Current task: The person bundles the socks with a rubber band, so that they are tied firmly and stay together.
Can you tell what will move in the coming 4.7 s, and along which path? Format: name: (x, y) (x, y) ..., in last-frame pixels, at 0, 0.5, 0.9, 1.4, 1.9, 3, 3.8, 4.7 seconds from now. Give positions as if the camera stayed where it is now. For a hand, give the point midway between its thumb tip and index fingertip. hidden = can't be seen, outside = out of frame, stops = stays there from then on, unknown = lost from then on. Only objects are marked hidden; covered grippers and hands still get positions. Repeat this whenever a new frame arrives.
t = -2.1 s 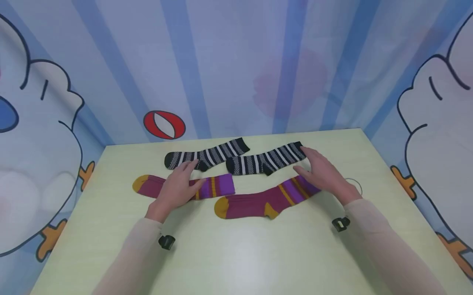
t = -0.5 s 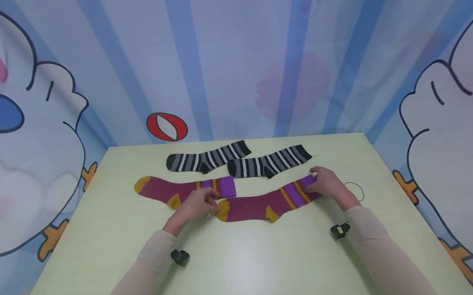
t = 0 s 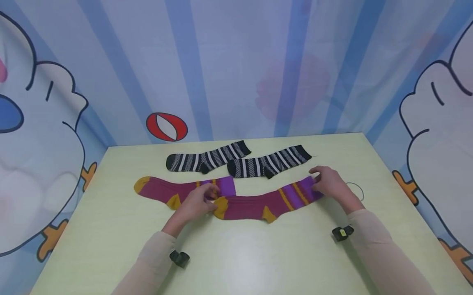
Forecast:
maroon sock with purple cuff and yellow toe: (267, 205) (264, 205) (262, 204) (254, 207) (243, 210) (236, 218) stops
left hand: (220, 195) (218, 195) (218, 195) (209, 195) (195, 197) (191, 206) (191, 208) (191, 210)
right hand: (304, 177) (303, 182) (302, 181) (297, 183) (290, 187) (279, 199) stops

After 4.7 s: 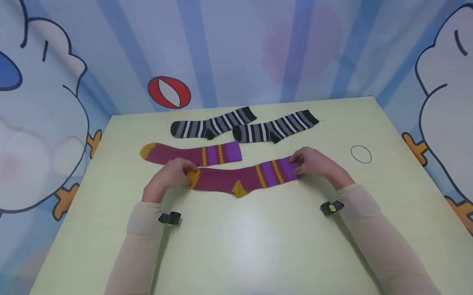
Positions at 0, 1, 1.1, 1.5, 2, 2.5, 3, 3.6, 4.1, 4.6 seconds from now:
maroon sock with purple cuff and yellow toe: (188, 155) (188, 155) (188, 155) (188, 155) (188, 157) (189, 157) (189, 157) (189, 157) (201, 148) (220, 150)
left hand: (198, 174) (206, 167) (202, 165) (181, 156) (154, 149) (152, 144) (154, 149) (154, 140) (161, 133) (179, 138)
right hand: (287, 165) (275, 163) (271, 161) (249, 152) (233, 147) (234, 149) (234, 143) (232, 142) (249, 134) (270, 134)

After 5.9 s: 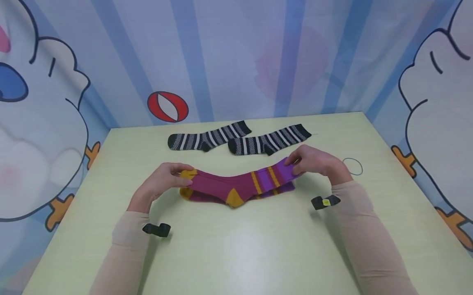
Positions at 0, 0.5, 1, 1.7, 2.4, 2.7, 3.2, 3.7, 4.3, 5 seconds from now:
left hand: (197, 173) (196, 177) (194, 178) (193, 179) (193, 184) stops
right hand: (284, 167) (282, 174) (283, 178) (283, 179) (283, 179) (283, 179) (282, 176) (281, 177) (281, 176) (282, 169)

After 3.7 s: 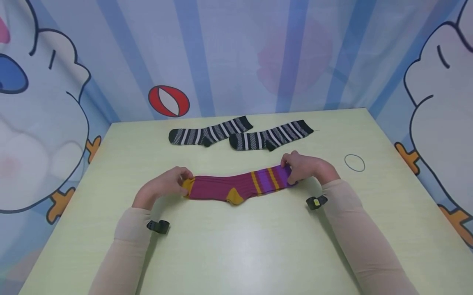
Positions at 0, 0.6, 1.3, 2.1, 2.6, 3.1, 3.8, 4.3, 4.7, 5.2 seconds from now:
left hand: (194, 184) (195, 181) (195, 182) (196, 179) (196, 178) (191, 173) (177, 148) (171, 136) (169, 131) (176, 132)
right hand: (282, 172) (282, 172) (283, 165) (280, 166) (282, 167) (278, 162) (256, 139) (249, 129) (241, 124) (245, 120)

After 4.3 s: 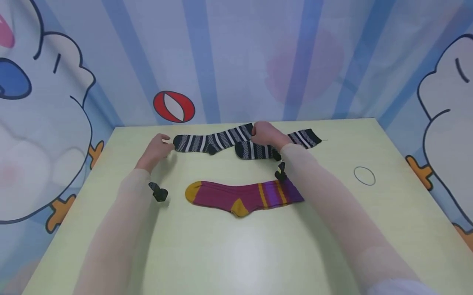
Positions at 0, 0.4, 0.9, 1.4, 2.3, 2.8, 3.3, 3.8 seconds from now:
left hand: (175, 142) (173, 136) (180, 138) (180, 139) (179, 138) (175, 134) (174, 128) (174, 133)
right hand: (255, 137) (247, 132) (251, 127) (248, 129) (247, 127) (247, 126) (243, 125) (249, 126)

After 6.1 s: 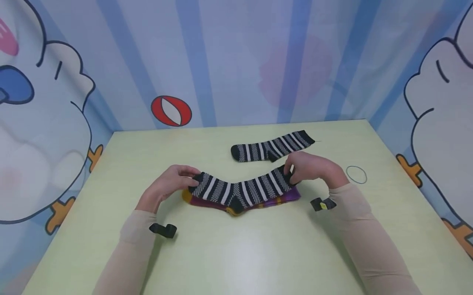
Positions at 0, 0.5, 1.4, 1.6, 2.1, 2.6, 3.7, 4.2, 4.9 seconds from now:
left hand: (202, 176) (202, 177) (201, 181) (201, 181) (201, 182) (204, 179) (224, 194) (227, 192) (235, 201)
right hand: (284, 176) (287, 183) (290, 180) (289, 181) (284, 182) (283, 180) (275, 189) stops

